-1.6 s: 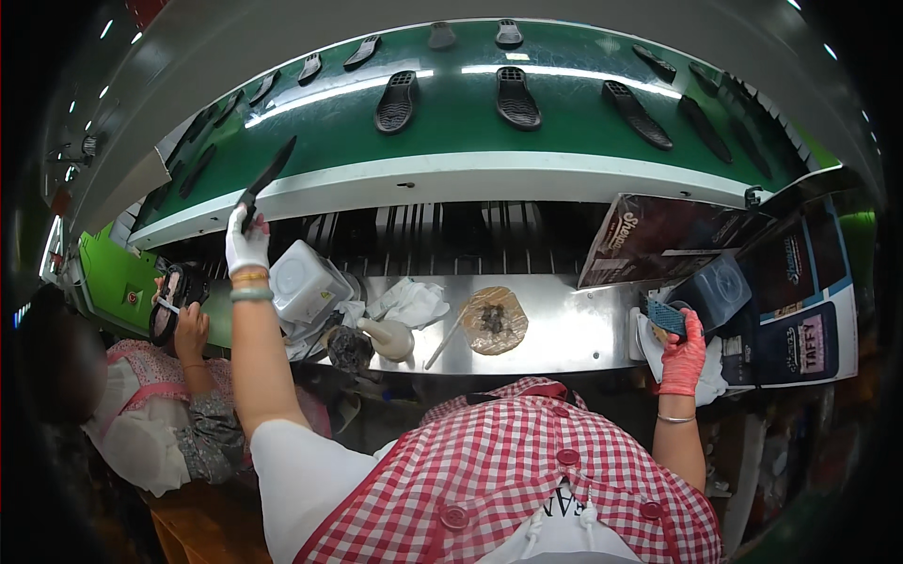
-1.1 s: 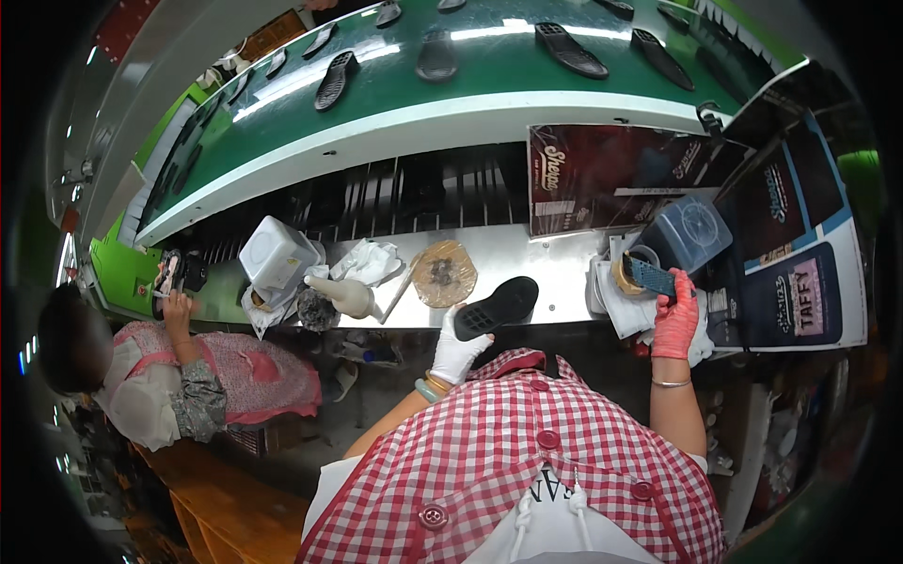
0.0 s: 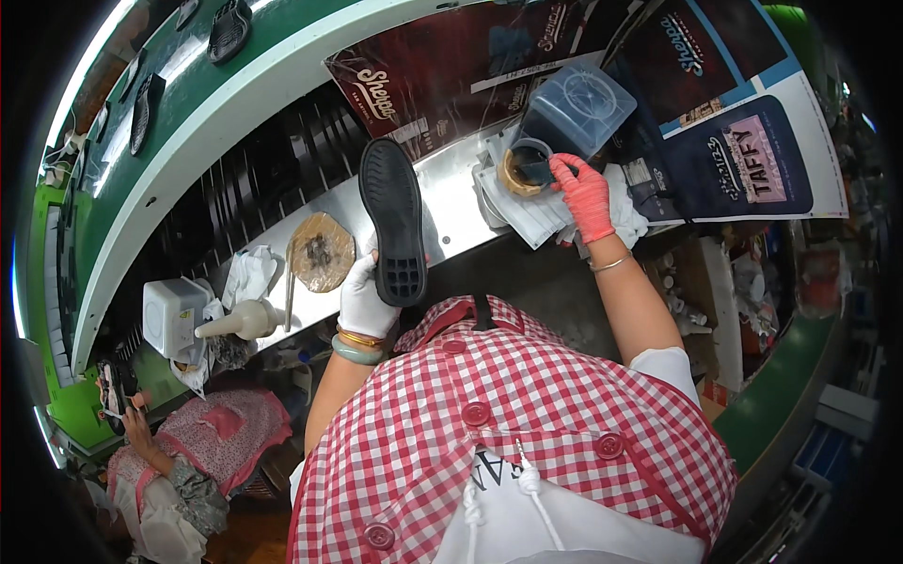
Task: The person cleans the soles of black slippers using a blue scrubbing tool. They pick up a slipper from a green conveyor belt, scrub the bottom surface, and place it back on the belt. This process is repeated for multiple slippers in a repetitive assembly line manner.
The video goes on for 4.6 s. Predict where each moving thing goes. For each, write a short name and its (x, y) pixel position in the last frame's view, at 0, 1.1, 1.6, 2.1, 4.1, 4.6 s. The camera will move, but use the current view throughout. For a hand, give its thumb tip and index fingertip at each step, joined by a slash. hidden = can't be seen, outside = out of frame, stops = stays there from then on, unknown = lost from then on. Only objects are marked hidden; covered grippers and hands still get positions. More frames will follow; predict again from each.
black slipper sole: (394, 220) (399, 214) (406, 205) (403, 191) (448, 254) (388, 261)
blue scrubbing brush: (543, 171) (462, 209) (441, 210) (439, 236) (492, 241) (542, 169)
left hand: (372, 257)/(394, 234) (337, 239)/(397, 220) (337, 234)/(406, 206) (340, 218)/(398, 185) (397, 220)/(441, 235) (357, 282)/(392, 268)
right hand: (554, 161)/(553, 161) (504, 171)/(484, 174) (472, 179)/(457, 185) (465, 209)/(450, 212) (515, 203)/(506, 210) (553, 160)/(553, 158)

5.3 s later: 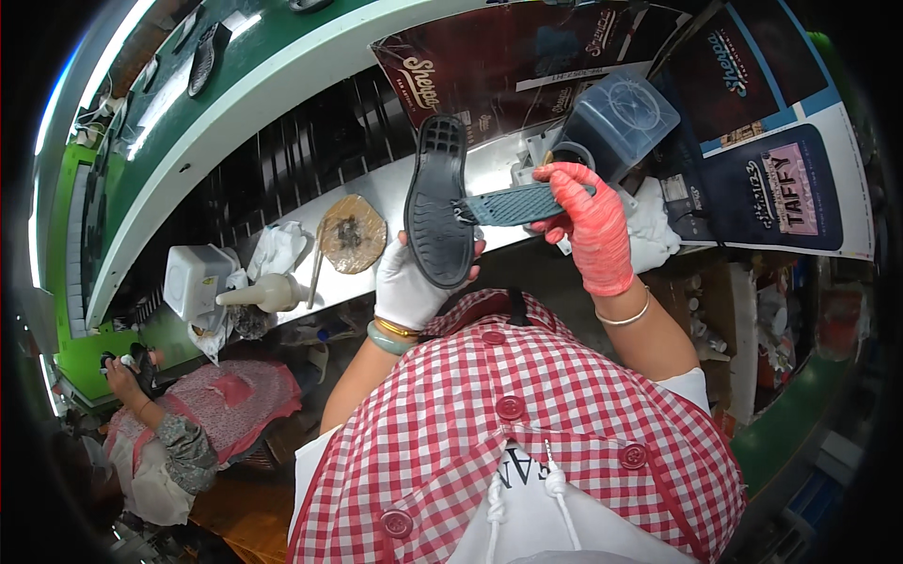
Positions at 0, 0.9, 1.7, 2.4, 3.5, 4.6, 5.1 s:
black slipper sole: (439, 202) (452, 198) (446, 198) (480, 223) (481, 279) (484, 273) (466, 266)
blue scrubbing brush: (516, 204) (499, 162) (481, 220) (464, 267) (498, 269) (493, 260) (502, 277)
left hand: (396, 231)/(445, 214) (420, 241)/(472, 210) (407, 240)/(459, 212) (407, 226)/(466, 226) (443, 230)/(469, 271) (453, 225)/(486, 260) (431, 220)/(471, 261)
right hand: (558, 177)/(541, 176) (535, 146)/(519, 141) (518, 194)/(500, 197) (486, 227)/(475, 235) (510, 235)/(500, 242) (533, 268)/(522, 250) (547, 305)/(536, 282)

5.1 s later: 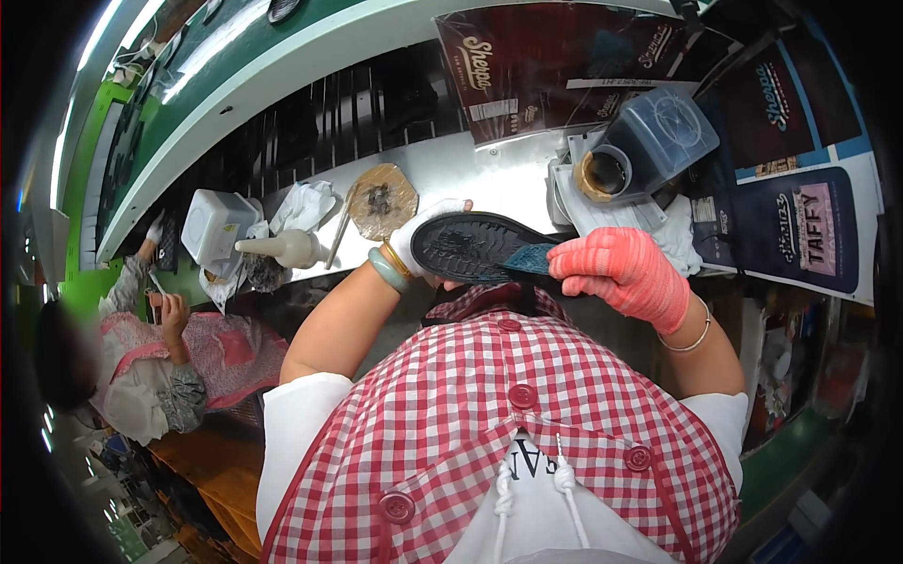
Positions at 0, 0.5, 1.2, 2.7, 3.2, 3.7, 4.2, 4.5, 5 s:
black slipper sole: (491, 250) (445, 223) (234, 81) (238, 29) stops
black slipper sole: hidden hidden hidden (135, 148) (125, 137) (235, 148) (467, 230) stops
blue scrubbing brush: (531, 259) (616, 156) (577, 162) (537, 202) (528, 199) (588, 206) (618, 180) stops
left hand: (466, 197)/(498, 243) (394, 233)/(433, 227) (166, 130)/(196, 96) (138, 161)/(120, 180) (132, 145)/(137, 161) (218, 209)/(221, 178) (441, 251)/(432, 235) (434, 253)/(457, 251) (449, 239)/(469, 224)
right hand: (570, 294)/(563, 270) (660, 183)/(656, 164) (618, 176)/(615, 165) (574, 211)/(573, 210) (567, 208)/(563, 207) (626, 207)/(618, 208) (632, 178)/(633, 177) stops

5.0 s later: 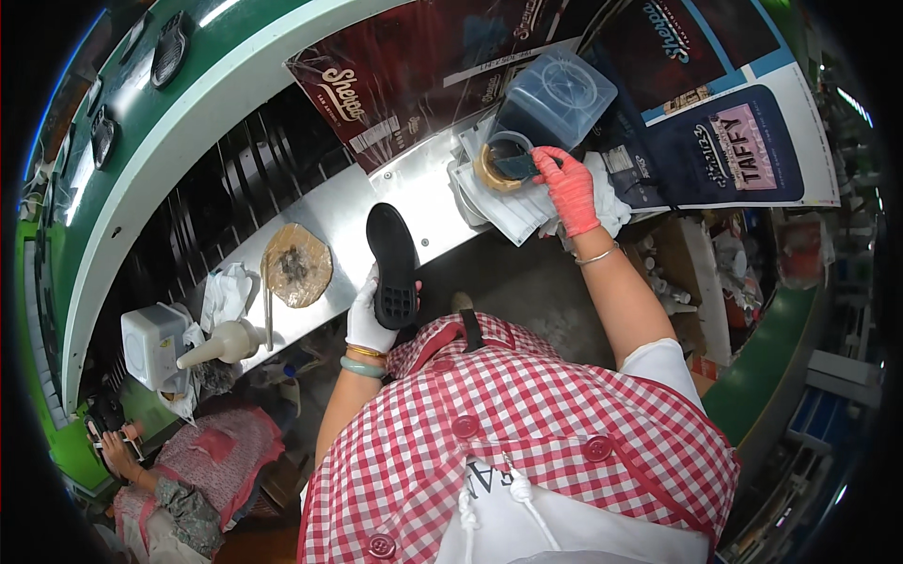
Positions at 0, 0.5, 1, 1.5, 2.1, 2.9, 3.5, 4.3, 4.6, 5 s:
black slipper sole: (392, 265) (378, 244) (379, 229) (384, 219) (420, 241) (454, 293) (406, 244) (385, 257) (401, 220) (413, 219)
blue scrubbing brush: (519, 165) (438, 236) (419, 236) (422, 266) (432, 291) (433, 297) (510, 203) (521, 171) (463, 219) (451, 232)
left hand: (373, 281)/(387, 258) (316, 269)/(379, 247) (311, 264)/(376, 230) (321, 251)/(377, 208) (345, 246)/(413, 228) (389, 231)/(455, 253) (362, 248)/(399, 229) (357, 278)/(391, 263) (365, 253)/(412, 233) (375, 262)/(423, 233)
right hand: (538, 153)/(534, 154) (480, 192)/(463, 200) (452, 199)/(436, 204) (452, 231)/(438, 235) (456, 257)/(444, 259) (434, 263)/(431, 270) (557, 169)/(537, 176) (545, 152)/(537, 153) (507, 184)/(487, 187) (488, 203)/(468, 202)

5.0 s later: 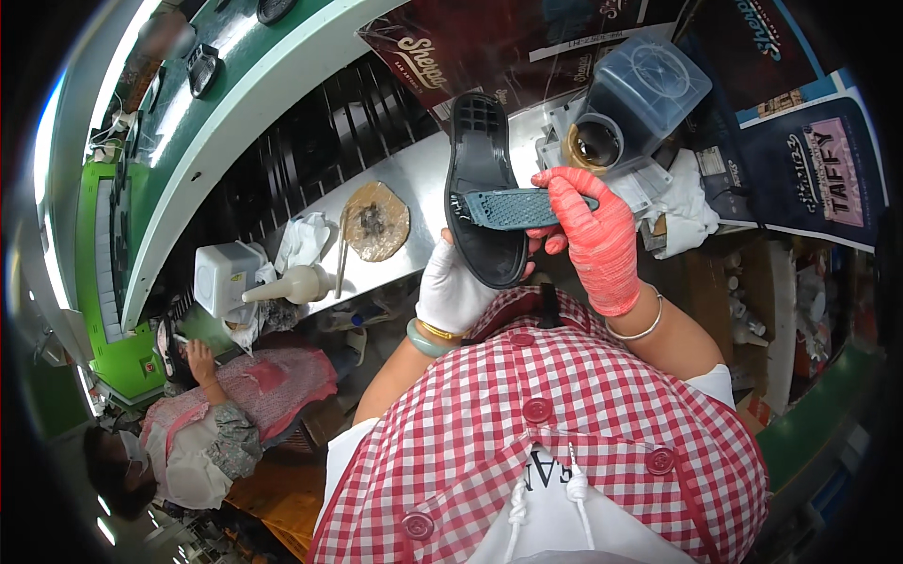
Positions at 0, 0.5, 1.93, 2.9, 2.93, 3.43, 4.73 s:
black slipper sole: (484, 190) (489, 204) (511, 228) (514, 281) (514, 281) (512, 277) (421, 239)
blue scrubbing brush: (516, 209) (534, 167) (504, 275) (534, 277) (537, 279) (542, 261) (600, 146)
left hand: (439, 227)/(495, 206) (454, 259)/(505, 228) (447, 226)/(503, 224) (465, 237)/(503, 267) (465, 237)/(504, 269) (463, 238)/(507, 263) (376, 271)/(423, 246)
right hand: (557, 183)/(538, 180) (582, 145)/(563, 143) (532, 237)/(520, 244) (539, 251)/(535, 257) (543, 250)/(537, 255) (580, 246)/(571, 241) (614, 150)/(616, 138)

